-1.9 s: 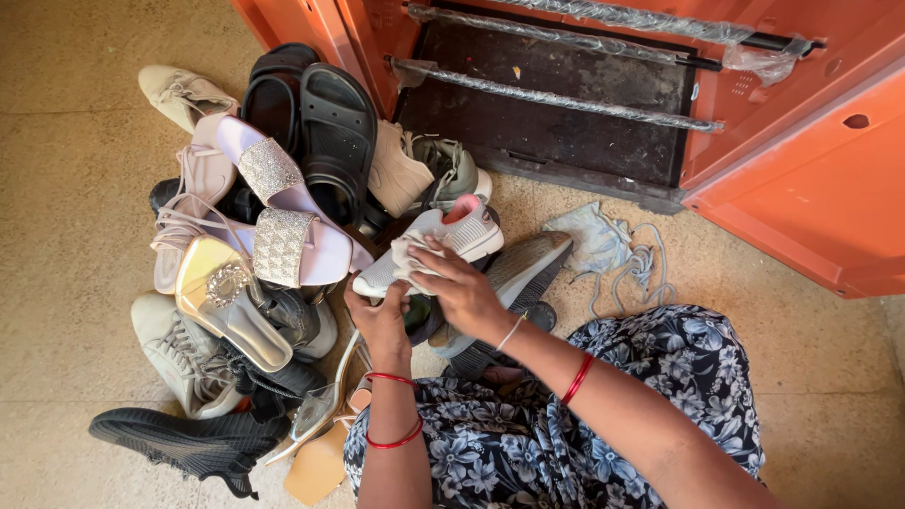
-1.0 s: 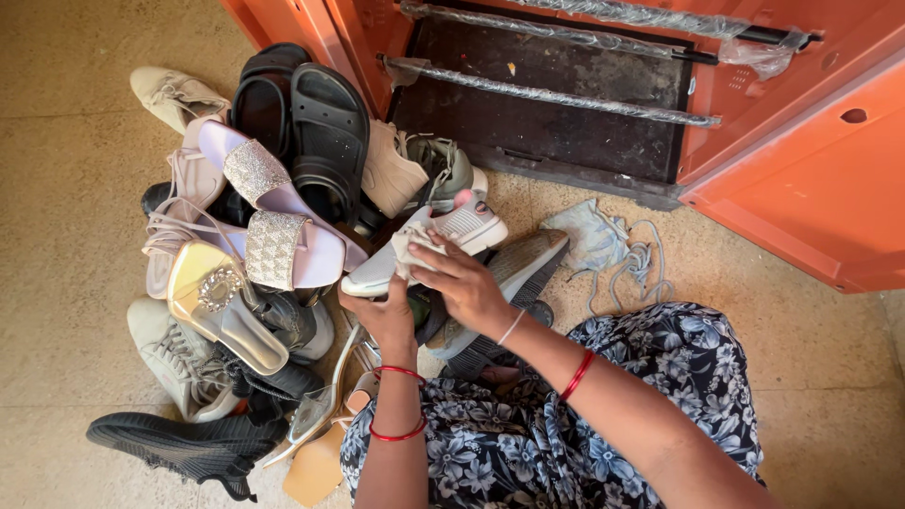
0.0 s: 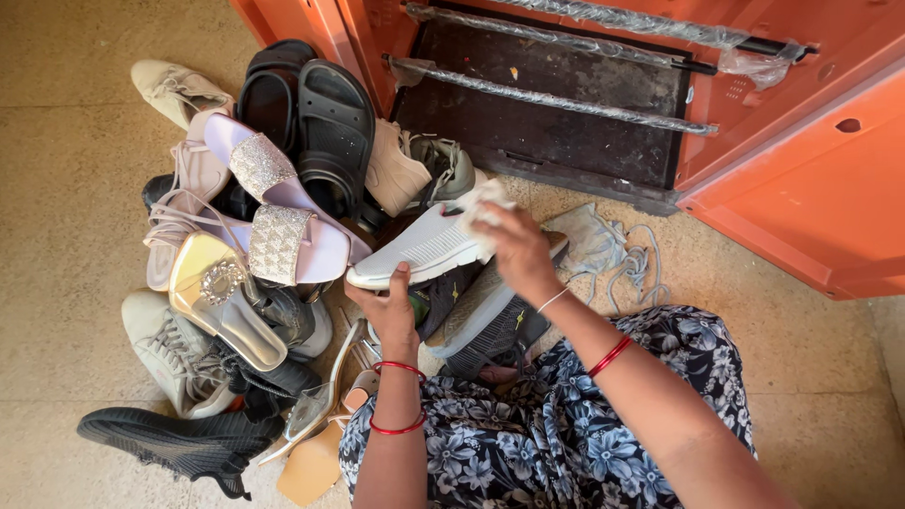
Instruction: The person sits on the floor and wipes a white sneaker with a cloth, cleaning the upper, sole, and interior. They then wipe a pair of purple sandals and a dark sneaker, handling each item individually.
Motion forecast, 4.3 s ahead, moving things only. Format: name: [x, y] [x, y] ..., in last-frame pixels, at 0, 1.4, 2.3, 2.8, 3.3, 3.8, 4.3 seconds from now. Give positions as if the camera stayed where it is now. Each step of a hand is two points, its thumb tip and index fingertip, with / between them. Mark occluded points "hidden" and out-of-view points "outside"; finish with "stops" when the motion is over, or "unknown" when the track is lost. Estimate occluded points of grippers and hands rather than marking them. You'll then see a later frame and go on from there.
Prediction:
white slip-on sneaker with pink lining: [427, 245] [438, 243] [424, 238] [434, 262] [422, 238] [435, 260] [457, 263]
off-white cleaning cloth: [486, 212] [475, 251] [435, 253] [445, 217] [417, 281] [468, 229] [412, 286]
left hand: [400, 268]/[357, 266] [468, 268]/[424, 239] [462, 271]/[403, 246] [470, 279]/[399, 253] [463, 274]/[404, 246] [469, 286]/[401, 256] [396, 275]/[398, 269]
right hand: [497, 239]/[472, 227] [467, 273]/[466, 248] [434, 287]/[442, 261] [440, 224]/[440, 222] [415, 306]/[420, 292] [466, 237]/[464, 227] [417, 307]/[417, 291]

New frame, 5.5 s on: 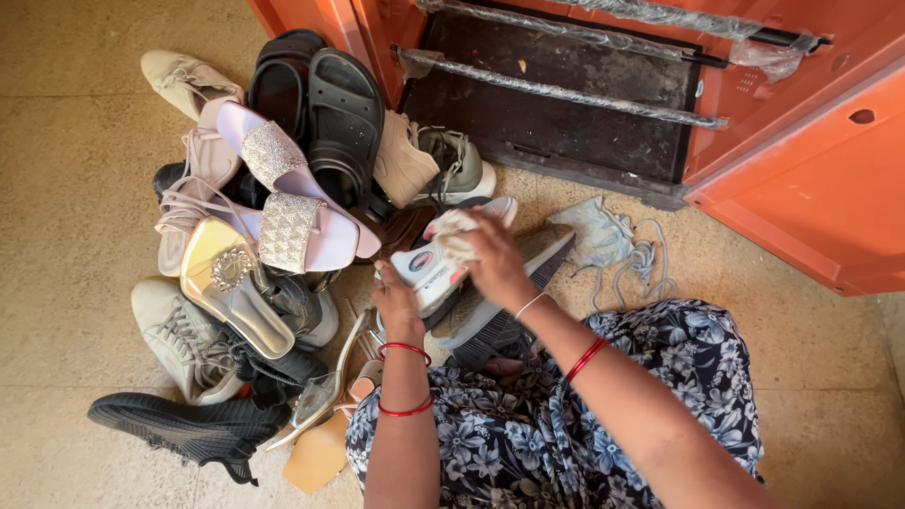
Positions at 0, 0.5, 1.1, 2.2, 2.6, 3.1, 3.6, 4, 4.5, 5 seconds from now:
white slip-on sneaker with pink lining: [441, 259] [481, 236] [470, 227] [464, 225] [464, 234] [464, 219] [471, 217] [461, 200] [475, 210] [464, 218]
off-white cleaning cloth: [452, 235] [549, 177] [534, 176] [497, 146] [483, 193] [474, 179] [477, 203] [448, 258] [541, 130] [427, 224]
left hand: [378, 261]/[399, 261] [402, 250]/[423, 237] [425, 258]/[407, 249] [421, 265]/[417, 248] [421, 267]/[417, 252] [425, 262]/[438, 240] [428, 262]/[432, 254] [420, 259]/[425, 248] [440, 265]/[413, 230] [458, 271]/[419, 246]
right hand: [457, 259]/[452, 235] [531, 190]/[542, 170] [524, 189]/[535, 172] [500, 173]/[503, 149] [487, 213]/[481, 200] [464, 198]/[469, 182] [472, 217]/[470, 201] [451, 263]/[451, 255] [536, 149]/[547, 128] [450, 240]/[435, 219]

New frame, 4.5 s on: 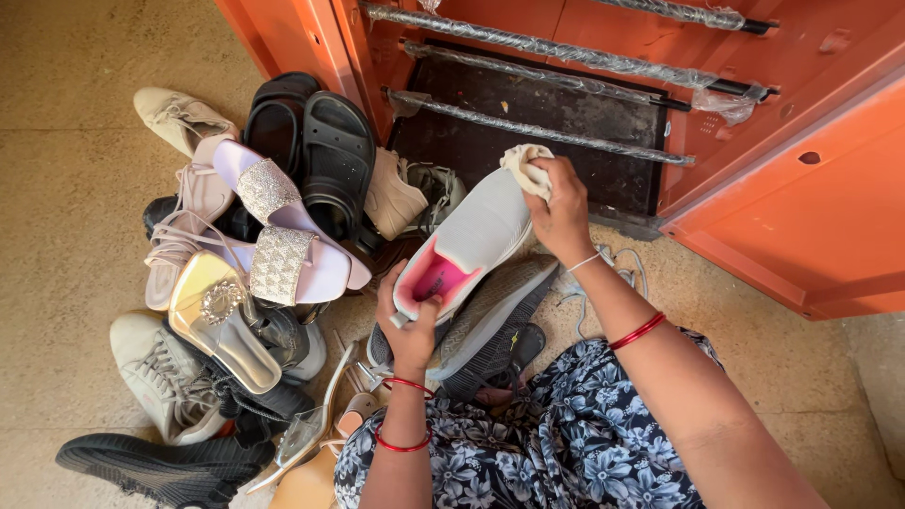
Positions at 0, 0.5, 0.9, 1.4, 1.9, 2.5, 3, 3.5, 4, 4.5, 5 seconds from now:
white slip-on sneaker with pink lining: [467, 245] [456, 252] [451, 244] [450, 260] [474, 268] [472, 265] [469, 273] [474, 273] [485, 286] [481, 291] [478, 299]
off-white cleaning cloth: [527, 170] [421, 259] [502, 229] [455, 264] [456, 288] [448, 282] [452, 292] [460, 284] [423, 261] [417, 256] [442, 273]
left hand: [433, 298]/[407, 264] [452, 304]/[414, 281] [439, 281]/[408, 257] [408, 277]/[414, 259] [413, 279]/[416, 263] [416, 278]/[422, 260] [406, 276]/[414, 264] [404, 280]/[411, 265] [382, 268]/[409, 280] [372, 265]/[406, 270] [386, 263]/[413, 261]
right hand: [523, 187]/[532, 168] [442, 273]/[428, 253] [508, 243]/[514, 217] [465, 290]/[452, 268] [467, 306]/[459, 296] [447, 289]/[439, 273] [460, 311]/[442, 304] [464, 305]/[455, 302] [438, 260]/[427, 252] [425, 264]/[416, 253] [438, 263]/[439, 258]

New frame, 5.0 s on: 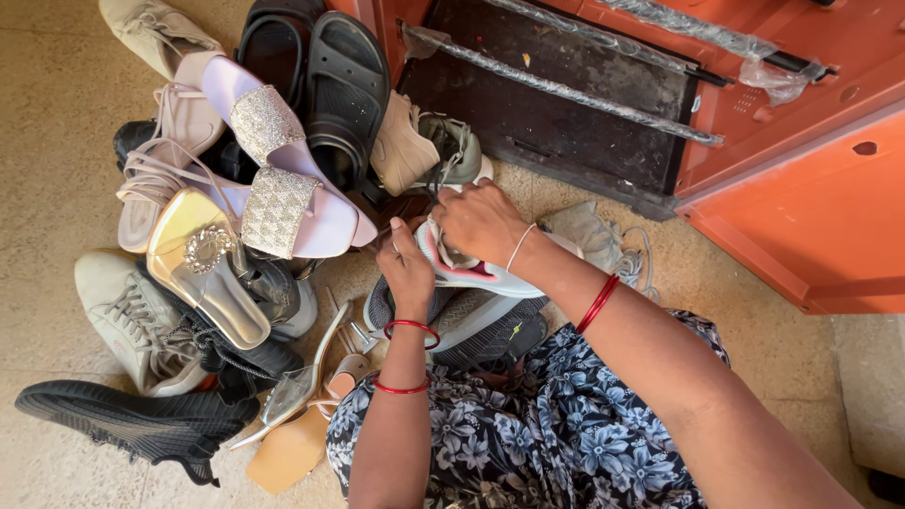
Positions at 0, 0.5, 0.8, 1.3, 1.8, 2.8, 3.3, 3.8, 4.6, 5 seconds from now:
white slip-on sneaker with pink lining: [488, 269] [487, 267] [488, 272] [497, 257] [491, 235] [494, 210] [485, 197] [461, 173] [465, 184] [452, 168]
off-white cleaning cloth: [452, 238] [461, 242] [463, 252] [464, 229] [463, 236] [441, 238] [547, 144] [440, 247] [496, 168] [452, 237]
left hand: [394, 221]/[421, 222] [403, 219]/[431, 222] [406, 224]/[431, 225] [397, 229]/[421, 224] [381, 238]/[411, 227] [370, 241]/[401, 225] [400, 239]/[427, 237] [398, 245]/[423, 228] [399, 241]/[430, 236] [390, 246]/[418, 233]
right hand: [449, 227]/[450, 221] [453, 225]/[465, 224] [451, 226]/[458, 224] [485, 213]/[465, 194] [478, 243]/[466, 215] [446, 261]/[446, 254] [550, 161]/[547, 136] [441, 268]/[436, 258] [496, 190]/[496, 175] [451, 263]/[448, 247]

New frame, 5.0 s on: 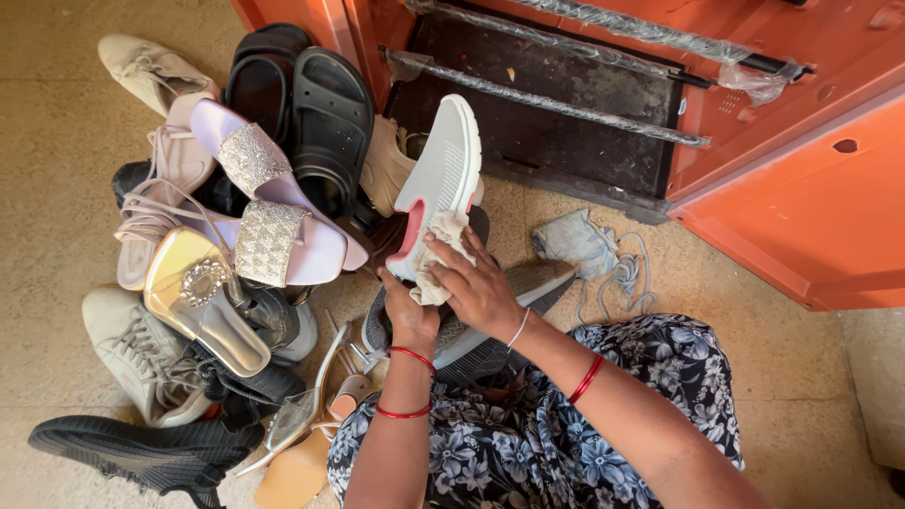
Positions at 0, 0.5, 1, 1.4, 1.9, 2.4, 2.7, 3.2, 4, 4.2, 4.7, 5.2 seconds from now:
white slip-on sneaker with pink lining: [438, 187] [427, 180] [459, 171] [522, 49] outside hidden hidden hidden hidden hidden hidden hidden
off-white cleaning cloth: [440, 254] [474, 282] [481, 270] [481, 270] [481, 270] [481, 270] [481, 270] [481, 270] [464, 283] [461, 286] [448, 276] [447, 287]
left hand: [383, 267]/[410, 251] [369, 273]/[398, 250] [402, 277]/[411, 244] [472, 183]/[451, 146] outside outside outside outside [398, 259]/[392, 250] [399, 264]/[391, 255] [319, 271]/[349, 255] [332, 266]/[331, 251]
right hand: [441, 280]/[436, 265] [478, 301]/[462, 275] [453, 295]/[487, 226] [506, 193]/[549, 120] outside outside outside outside [464, 317]/[458, 267] [479, 297]/[463, 274] [462, 281]/[447, 238] [458, 289]/[450, 261]

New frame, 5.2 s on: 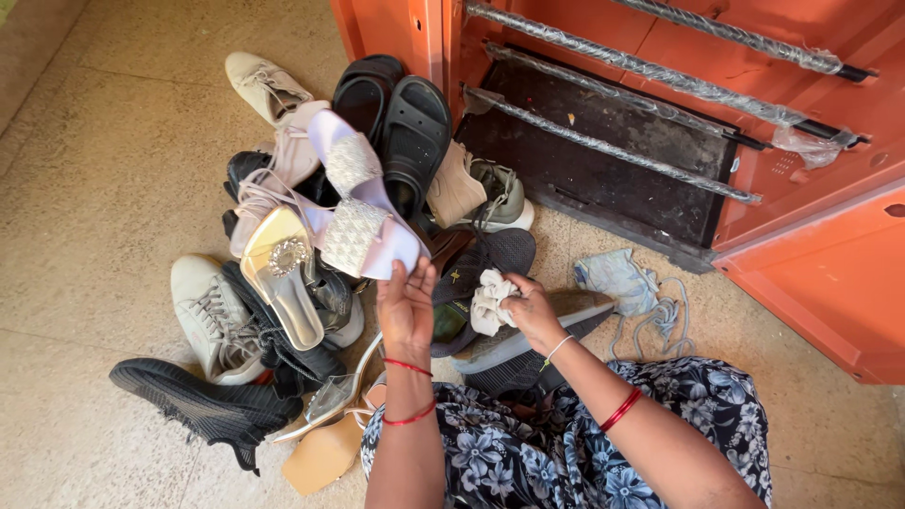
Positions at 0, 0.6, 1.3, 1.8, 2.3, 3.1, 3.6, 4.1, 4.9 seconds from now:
off-white cleaning cloth: [492, 301] [559, 260] [625, 245] [605, 260] [553, 299] [573, 278] [491, 297] [483, 269] [510, 285]
purple sandal with glittery strap: [345, 233] [506, 221] [532, 275] [534, 269] [494, 258] [478, 264] [454, 266] [484, 262] [503, 271]
purple sandal with glittery strap: [365, 184] [406, 244] [456, 281] stops
left hand: [397, 262]/[397, 250] [510, 296]/[514, 287] [477, 315]/[468, 309] [474, 305]/[467, 305] [430, 262]/[453, 249] [483, 269]/[494, 257] [441, 269]/[485, 258] [462, 271]/[490, 259] [482, 275]/[512, 271]
right hand: [502, 306]/[497, 279] [558, 258]/[549, 243] [633, 227]/[627, 223] [603, 242]/[602, 229] [561, 271]/[556, 272] [589, 268]/[589, 243] [501, 333]/[498, 313] [501, 288]/[489, 272] [518, 302]/[506, 290]

